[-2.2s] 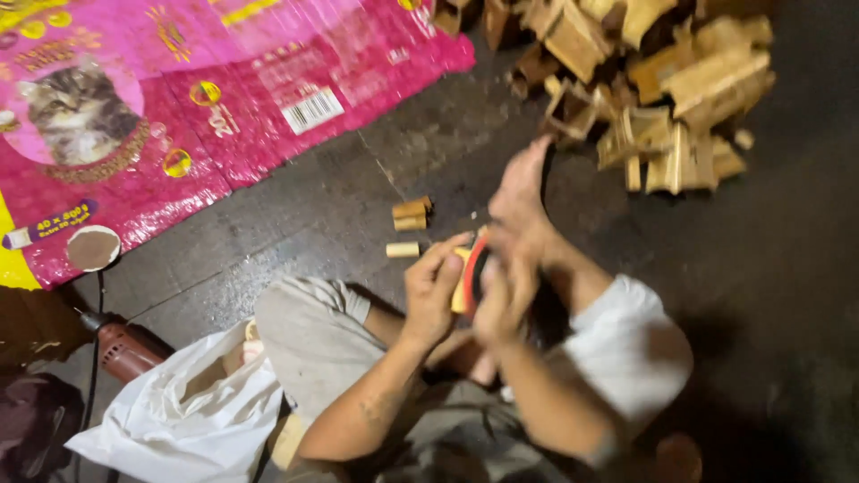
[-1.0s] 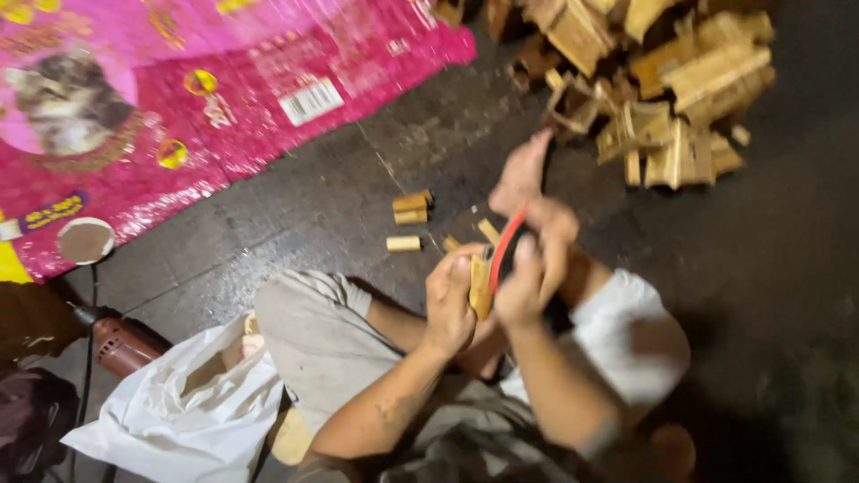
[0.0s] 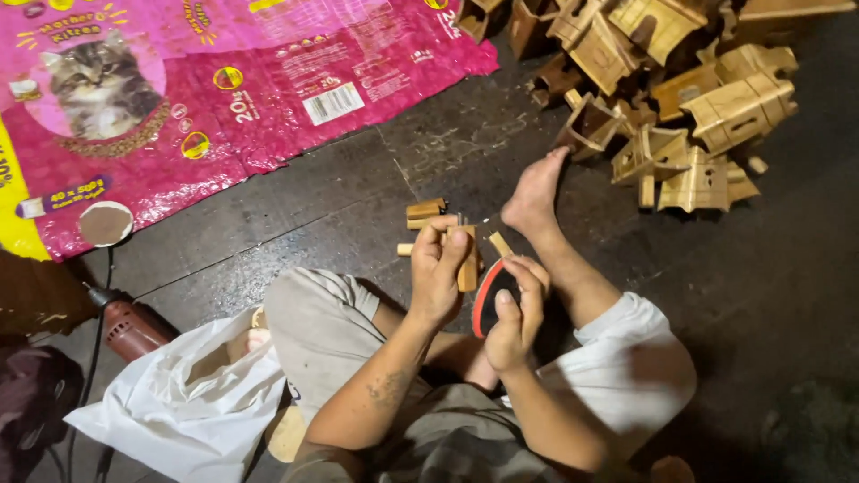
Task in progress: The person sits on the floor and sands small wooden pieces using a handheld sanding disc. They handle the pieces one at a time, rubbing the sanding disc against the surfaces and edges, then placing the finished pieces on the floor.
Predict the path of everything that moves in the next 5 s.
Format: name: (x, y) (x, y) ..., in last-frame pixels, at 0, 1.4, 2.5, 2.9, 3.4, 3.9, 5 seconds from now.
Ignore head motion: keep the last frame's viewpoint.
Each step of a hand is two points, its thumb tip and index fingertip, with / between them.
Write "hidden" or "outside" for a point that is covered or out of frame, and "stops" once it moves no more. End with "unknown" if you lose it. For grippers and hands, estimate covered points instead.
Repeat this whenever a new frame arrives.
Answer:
red and black sanding disc: (494, 298) (501, 302) (493, 272) (483, 281) (457, 333) (521, 344) (498, 310)
small tan wooden block: (467, 260) (494, 266) (457, 270) (467, 263) (438, 228) (476, 235) hidden
small pale wooden block: (407, 250) (407, 250) (407, 250) (407, 250) (407, 250) (407, 250) (472, 267)
left hand: (453, 232)/(455, 221) (479, 237)/(494, 224) (456, 251)/(451, 225) (463, 236)/(468, 219) (425, 205)/(445, 191) (489, 239)/(482, 217) (454, 248)/(467, 242)
right hand: (504, 290)/(506, 260) (511, 298)/(515, 263) (501, 264)/(502, 235) (539, 196)/(538, 166) (562, 134)/(558, 111) (566, 150)/(556, 135) (579, 158)/(556, 153)

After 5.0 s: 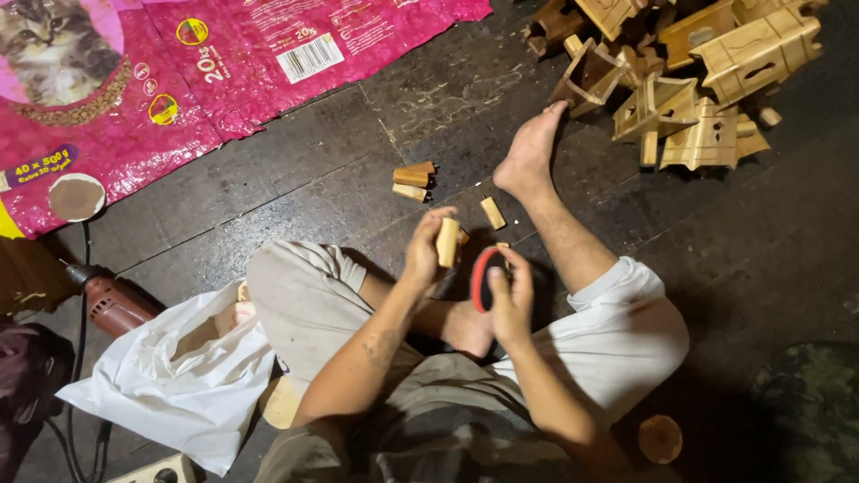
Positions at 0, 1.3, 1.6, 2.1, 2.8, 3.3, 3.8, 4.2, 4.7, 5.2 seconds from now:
red and black sanding disc: (487, 279) (546, 204) (485, 275) (472, 269) (529, 236) (481, 279) (482, 275) (523, 239) (472, 289) (501, 252)
small pale wooden block: (447, 241) (484, 276) (471, 262) (477, 244) (487, 237) (487, 248) (502, 255) (560, 287) (501, 262) (531, 278)
left hand: (438, 218)/(452, 210) (472, 251)/(496, 229) (458, 234)/(470, 227) (454, 216)/(468, 209) (459, 208)/(481, 193) (457, 214)/(481, 221) (455, 215)/(479, 226) (490, 230)/(488, 227) (464, 210)/(465, 221) (485, 228)/(485, 236)
right hand: (570, 113)/(546, 109) (566, 193)/(574, 169) (500, 259)/(496, 237) (503, 175)/(493, 160) (549, 220)/(556, 198) (499, 268)/(497, 244) (504, 259)/(495, 239) (548, 228)/(547, 199) (488, 276)/(487, 247) (517, 242)/(519, 214)

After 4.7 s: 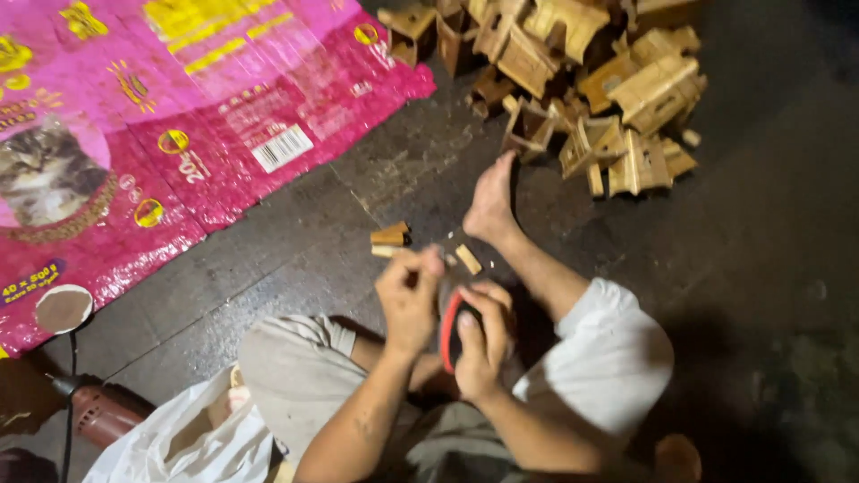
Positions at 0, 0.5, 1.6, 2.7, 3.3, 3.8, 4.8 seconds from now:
red and black sanding disc: (455, 330) (477, 292) (468, 316) (480, 269) (466, 252) (504, 246) (523, 318)
small pale wooden block: (442, 284) (455, 298) (458, 284) (457, 297) (443, 295) (436, 310) (501, 288)
small golden-brown wooden block: (388, 237) (388, 237) (388, 237) (388, 237) (388, 237) (388, 237) (408, 260)
left hand: (436, 259)/(439, 269) (457, 272)/(459, 280) (446, 275)/(455, 252) (441, 271)/(451, 269) (433, 261)/(450, 262) (431, 274)/(446, 279) (389, 239)/(388, 228)
right hand: (467, 315)/(462, 289) (489, 281)/(487, 256) (485, 309)/(476, 283) (493, 255)/(488, 230) (480, 235)/(476, 216) (513, 229)/(515, 211) (533, 301)/(531, 290)

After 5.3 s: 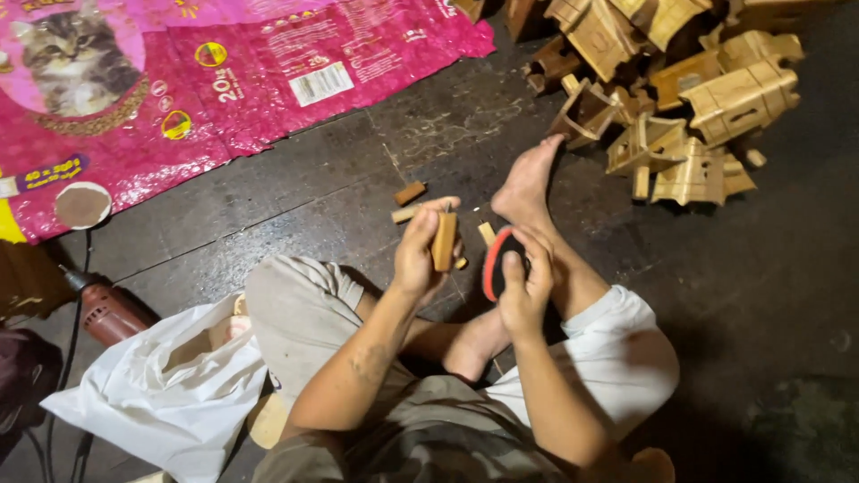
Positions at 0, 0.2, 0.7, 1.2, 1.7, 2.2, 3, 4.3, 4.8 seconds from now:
red and black sanding disc: (501, 264) (495, 251) (487, 301) (514, 255) (525, 249) (506, 276) (492, 321) (525, 247) (521, 248)
small golden-brown wooden block: (444, 241) (465, 279) (476, 263) (492, 296) (462, 261) (475, 309) (489, 268) (497, 304) (460, 284)
left hand: (432, 211)/(454, 198) (465, 243)/(470, 219) (468, 238)/(475, 235) (483, 261)/(486, 253) (445, 227)/(468, 216) (469, 262)/(484, 257) (464, 238)/(480, 238) (491, 265)/(496, 276) (439, 245)/(467, 246)
right hand: (510, 252)/(515, 228) (500, 244)/(509, 215) (494, 288)/(498, 266) (528, 245)/(531, 220) (547, 234)/(552, 213) (514, 266)/(524, 239) (500, 301)/(501, 280) (544, 231)/(546, 210) (542, 230)/(545, 211)

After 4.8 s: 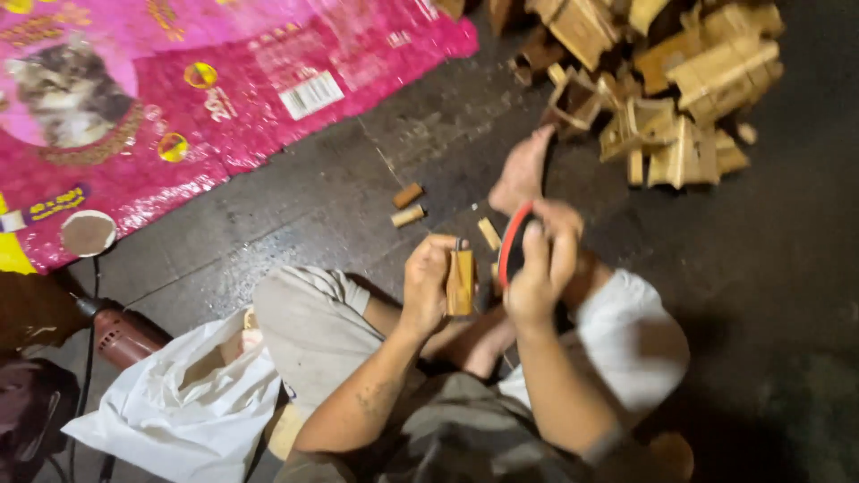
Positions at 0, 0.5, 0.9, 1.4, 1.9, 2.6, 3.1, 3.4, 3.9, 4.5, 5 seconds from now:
red and black sanding disc: (517, 243) (494, 261) (484, 282) (508, 241) (493, 285) (515, 282) (516, 258) (513, 250) (531, 214) (489, 259) (523, 274)
small golden-brown wooden block: (460, 282) (469, 298) (470, 268) (478, 292) (477, 275) (479, 260) (495, 279) (489, 273) (476, 270) (469, 277) (456, 261)
left hand: (437, 248)/(465, 247) (455, 256)/(476, 239) (460, 237)/(479, 224) (465, 256)/(485, 250) (463, 241)/(489, 241) (458, 228)/(481, 217) (490, 240)/(511, 243) (479, 235)/(495, 240) (463, 229)/(480, 236) (456, 232)/(472, 249) (443, 224)/(463, 216)
right hand: (535, 224)/(537, 205) (497, 247)/(504, 226) (499, 264)/(499, 246) (523, 220)/(520, 199) (510, 267)/(504, 249) (525, 270)/(529, 249) (536, 240)/(538, 223) (527, 234)/(529, 217) (543, 199)/(552, 178) (505, 235)/(502, 215) (530, 256)/(532, 244)

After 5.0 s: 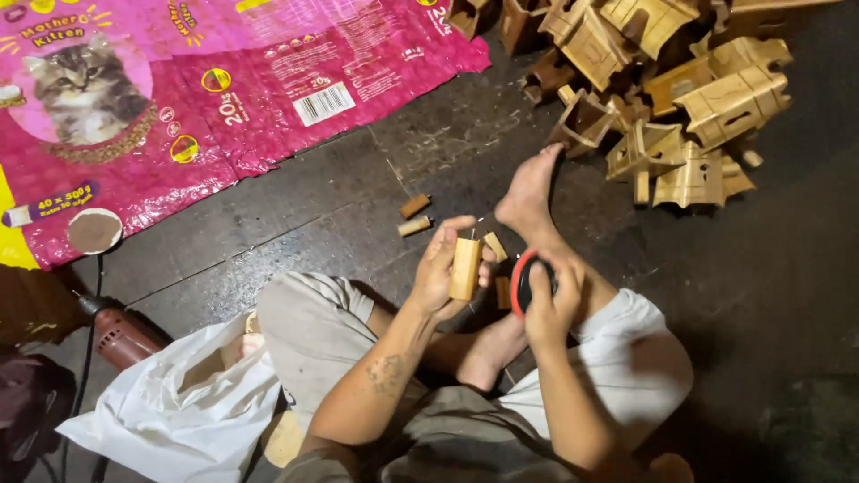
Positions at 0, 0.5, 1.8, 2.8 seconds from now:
red and black sanding disc: (530, 283) (565, 319) (558, 322) (488, 321)
small golden-brown wooden block: (464, 268) (485, 266) (478, 287) hidden
small pale wooden block: (413, 225) (413, 225) (453, 245) (471, 276)
left hand: (452, 231)/(472, 224) (493, 289)/(496, 231) (452, 235)/(447, 215) (448, 253)/(475, 247)
right hand: (538, 266)/(540, 254) (569, 303)/(576, 288) (567, 309)/(570, 294) (487, 312)/(496, 287)

